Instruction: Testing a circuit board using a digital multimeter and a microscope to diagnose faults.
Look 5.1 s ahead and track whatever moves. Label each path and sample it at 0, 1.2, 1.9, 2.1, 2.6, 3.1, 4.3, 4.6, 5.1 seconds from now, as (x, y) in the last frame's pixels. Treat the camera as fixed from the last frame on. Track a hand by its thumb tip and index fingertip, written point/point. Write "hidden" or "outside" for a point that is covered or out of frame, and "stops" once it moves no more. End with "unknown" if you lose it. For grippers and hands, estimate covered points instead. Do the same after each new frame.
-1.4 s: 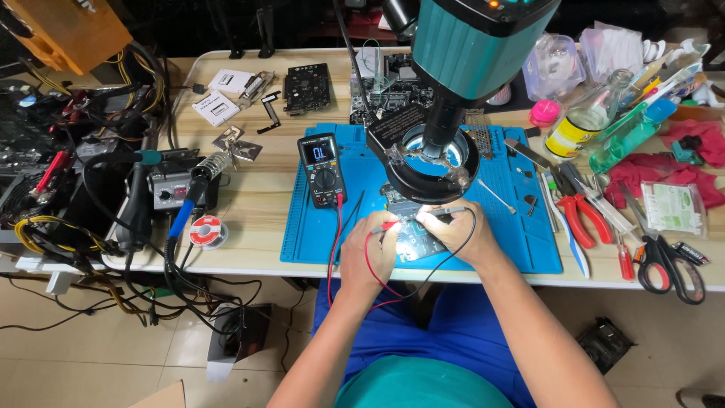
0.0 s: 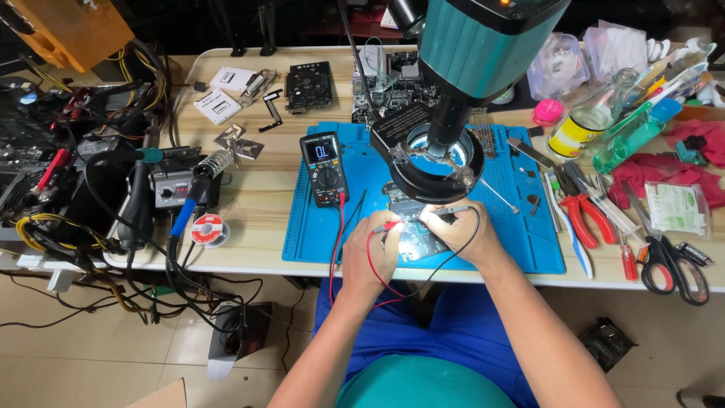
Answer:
black multimeter probe: (449, 211) (451, 210) (450, 211) (448, 210) (449, 211) (449, 210) (461, 210) (468, 209) (484, 207)
right hand: (418, 213)/(423, 214) (416, 209)/(424, 209) (416, 212)/(423, 208) (416, 212)/(423, 211) (413, 211)/(420, 213) (417, 214)/(419, 215) (427, 204)/(429, 203) (436, 202)/(437, 208) (466, 193)/(463, 191)

